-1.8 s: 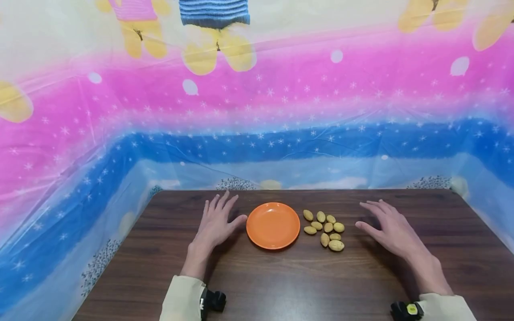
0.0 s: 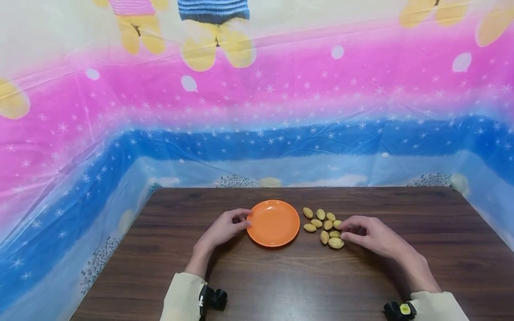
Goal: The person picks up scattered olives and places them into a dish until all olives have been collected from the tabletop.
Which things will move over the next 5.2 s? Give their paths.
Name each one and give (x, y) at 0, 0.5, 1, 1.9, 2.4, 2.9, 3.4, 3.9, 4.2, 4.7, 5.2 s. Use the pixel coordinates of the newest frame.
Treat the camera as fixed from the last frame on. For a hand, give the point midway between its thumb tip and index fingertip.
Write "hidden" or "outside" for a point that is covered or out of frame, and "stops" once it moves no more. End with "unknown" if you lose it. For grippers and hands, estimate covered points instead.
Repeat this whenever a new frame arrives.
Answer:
yellow-green olive: (336, 243) (335, 243) (336, 242) (331, 234) (313, 223) (296, 215) (277, 211) (269, 210) (265, 213) stops
right hand: (331, 228) (328, 237) (328, 237) (323, 229) (307, 220) (289, 214) (272, 208) (265, 207) (259, 210) (263, 207) (276, 209)

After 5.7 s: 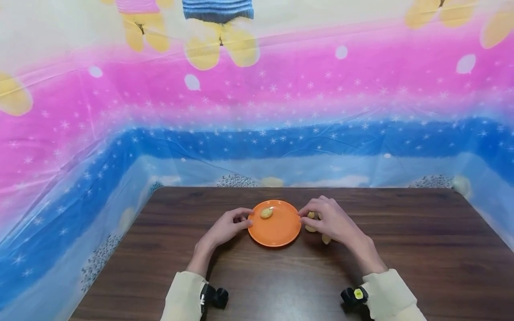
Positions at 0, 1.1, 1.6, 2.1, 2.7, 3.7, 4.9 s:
yellow-brown olive: (326, 239) (326, 239) (326, 239) (327, 238) (325, 237) (318, 233) (297, 225)
right hand: (293, 216) (315, 228) (314, 232) (316, 235) (314, 235) (307, 229) (288, 223)

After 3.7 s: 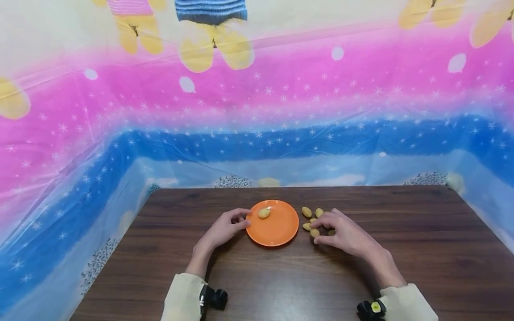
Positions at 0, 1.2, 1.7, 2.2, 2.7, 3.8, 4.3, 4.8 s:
yellow-brown olive: (315, 233) (295, 225) (286, 220) (279, 215) (275, 213) stops
right hand: (304, 229) (285, 223) (277, 219) (271, 214) (267, 212) (266, 211) (275, 208) (283, 213)

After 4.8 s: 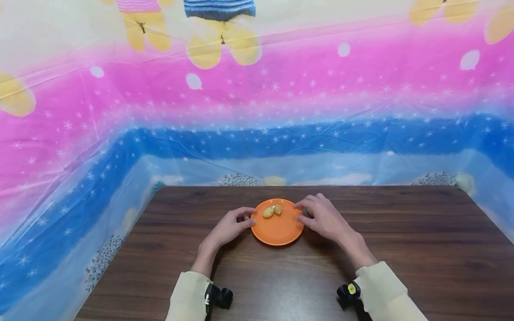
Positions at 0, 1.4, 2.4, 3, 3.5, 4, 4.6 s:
right hand: (288, 211) (319, 220) (330, 226) (331, 227) (332, 228) stops

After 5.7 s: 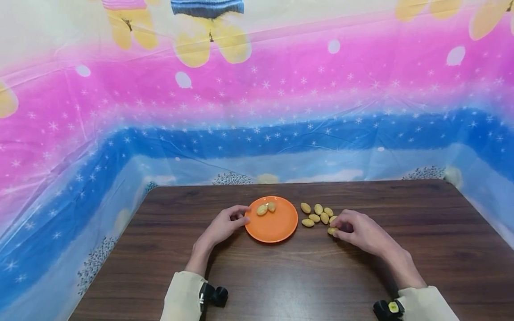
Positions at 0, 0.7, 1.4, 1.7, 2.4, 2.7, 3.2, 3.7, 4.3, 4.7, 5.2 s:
small yellow olive: (333, 231) (327, 228) (316, 225) (307, 218) (294, 211) (287, 208) (281, 207) stops
right hand: (324, 227) (320, 224) (308, 221) (300, 217) (285, 209) (279, 206) (273, 204) (273, 204) (280, 205) (288, 206) (300, 209)

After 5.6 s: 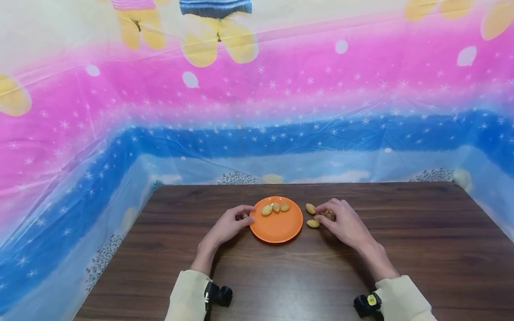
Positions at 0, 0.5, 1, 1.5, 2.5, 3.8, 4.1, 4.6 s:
yellow-green olive: (341, 221) (341, 221) (341, 221) (341, 221) (341, 222) (316, 215) (308, 213) (297, 210)
right hand: (308, 212) (314, 214) (320, 216) (329, 215) (332, 218) (307, 212) (299, 210) (288, 208)

